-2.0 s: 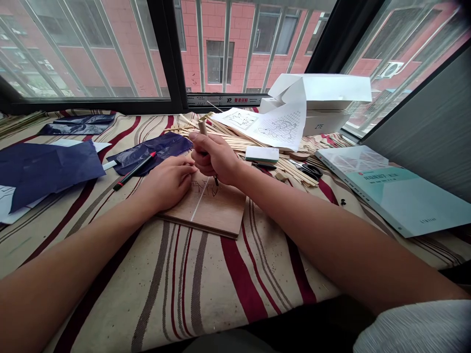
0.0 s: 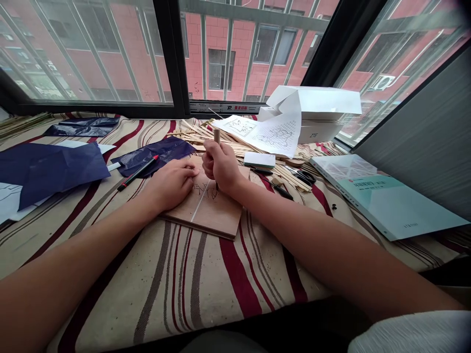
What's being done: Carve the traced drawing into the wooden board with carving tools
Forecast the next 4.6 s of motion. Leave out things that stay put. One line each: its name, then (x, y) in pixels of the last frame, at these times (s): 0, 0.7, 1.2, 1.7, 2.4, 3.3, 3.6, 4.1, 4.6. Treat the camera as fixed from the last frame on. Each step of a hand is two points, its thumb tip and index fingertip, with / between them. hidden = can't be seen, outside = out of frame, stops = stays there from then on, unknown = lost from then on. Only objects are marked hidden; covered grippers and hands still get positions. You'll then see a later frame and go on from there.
wooden-handled carving tool: (217, 157) (219, 158) (204, 159) (218, 159) (200, 166) (223, 160) (235, 164) (247, 177) (243, 184)
right hand: (206, 141)/(218, 153) (206, 132)/(217, 149) (177, 141)/(200, 159) (202, 128)/(207, 150) (179, 139)/(200, 165) (215, 153)/(216, 165) (235, 163)/(227, 169) (250, 181)/(235, 184) (247, 187)/(225, 189)

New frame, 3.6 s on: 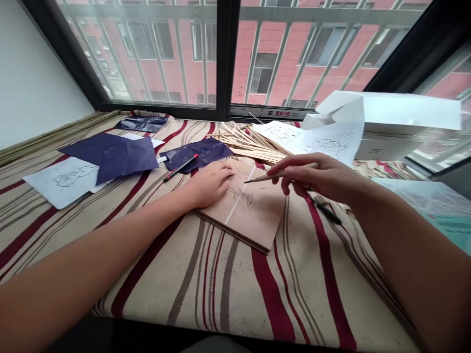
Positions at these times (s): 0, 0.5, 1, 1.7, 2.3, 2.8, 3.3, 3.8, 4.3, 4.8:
wooden-handled carving tool: (281, 174) (290, 189) (286, 195) (286, 199) (308, 159) (261, 162) (255, 163) (256, 166) (257, 166) (243, 168)
left hand: (228, 181)/(235, 175) (229, 181)/(234, 175) (230, 181)/(233, 176) (227, 181)/(233, 175) (228, 180)/(233, 176) (229, 180)/(233, 176) (229, 181)/(233, 177) (235, 183)/(234, 182) (240, 190)/(233, 180) (238, 187)/(242, 187)
right hand: (282, 173)/(270, 177) (294, 194)/(274, 194) (290, 200)/(263, 198) (291, 204)/(261, 200) (306, 145)/(319, 155) (256, 116)/(265, 145) (246, 121)/(259, 148) (240, 139)/(258, 158) (243, 141)/(258, 158) (222, 158)/(244, 170)

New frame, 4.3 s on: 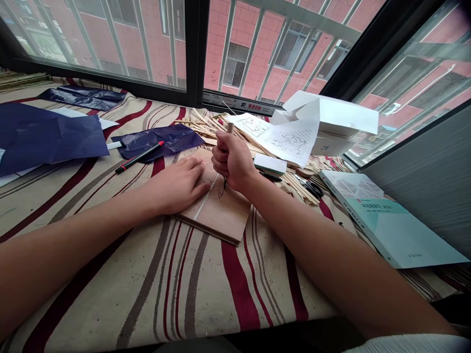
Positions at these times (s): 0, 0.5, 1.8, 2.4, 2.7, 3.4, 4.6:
wooden-handled carving tool: (227, 157) (213, 158) (229, 158) (227, 155) (227, 157) (216, 155) (221, 158)
left hand: (210, 182)/(204, 172) (209, 179)/(213, 179) (206, 176)/(204, 171) (207, 178)/(204, 175) (208, 179)/(204, 174) (202, 177)/(208, 174) (203, 175)/(204, 176)
right hand: (213, 128)/(228, 147) (189, 146)/(213, 160) (218, 137)/(232, 152) (211, 138)/(229, 150) (211, 137)/(230, 149) (198, 140)/(216, 152) (207, 140)/(225, 151)

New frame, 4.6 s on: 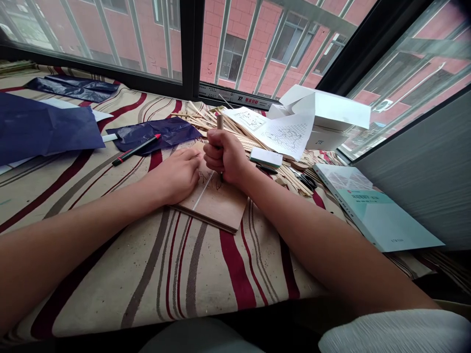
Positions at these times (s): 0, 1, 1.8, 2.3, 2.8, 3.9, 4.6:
wooden-handled carving tool: (221, 149) (224, 148) (207, 150) (223, 149) hidden (220, 153) (225, 148)
right hand: (207, 131)/(224, 143) (207, 127)/(226, 143) (187, 139)/(209, 152) (210, 127)/(225, 142) unknown

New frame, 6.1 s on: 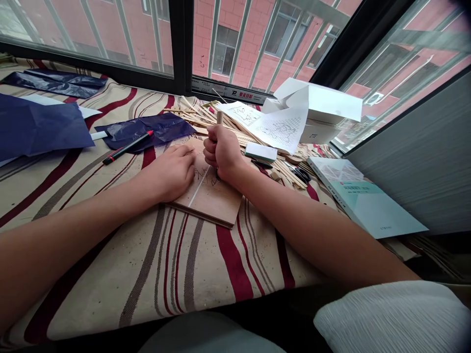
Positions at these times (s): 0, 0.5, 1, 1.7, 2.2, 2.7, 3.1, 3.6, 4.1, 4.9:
wooden-handled carving tool: (219, 144) (214, 142) (217, 150) (217, 144) (204, 148) (210, 143) (196, 149) (217, 143) (210, 145) (218, 146)
left hand: (195, 165)/(197, 160) (197, 166)/(198, 165) (197, 165)/(196, 163) (198, 168)/(197, 164) (195, 168)/(202, 170) (196, 166)/(199, 169) (197, 168)/(205, 173) (195, 165)/(198, 163) (197, 166)/(202, 167) (196, 165)/(199, 164)
right hand: (206, 125)/(219, 138) (199, 128)/(215, 140) (204, 128)/(221, 141) (200, 129)/(218, 142) (184, 140)/(202, 150) (191, 130)/(210, 143) (181, 146)/(202, 150) (204, 125)/(218, 140) (191, 135)/(211, 143) (202, 129)/(221, 141)

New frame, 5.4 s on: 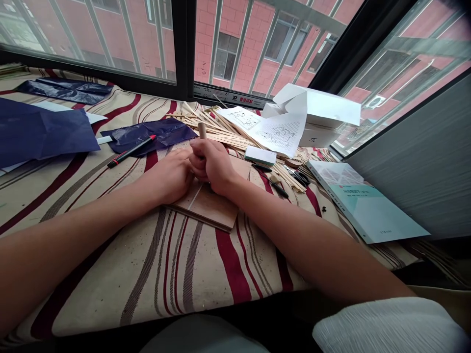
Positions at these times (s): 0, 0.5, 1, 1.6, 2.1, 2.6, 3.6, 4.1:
wooden-handled carving tool: (205, 152) (221, 145) (216, 147) (213, 146) (210, 149) (212, 149) (220, 149) (220, 148)
left hand: (196, 169)/(201, 174) (194, 167)/(195, 157) (200, 172)/(200, 166) (196, 172)/(200, 163) (196, 170)/(201, 162) (195, 170)/(200, 161) (193, 171)/(197, 156) (194, 171)/(197, 156)
right hand: (190, 139)/(207, 152) (207, 124)/(222, 145) (198, 128)/(214, 144) (198, 133)/(214, 144) (196, 138)/(214, 147) (196, 136)/(212, 146) (207, 130)/(223, 143) (205, 131)/(221, 146)

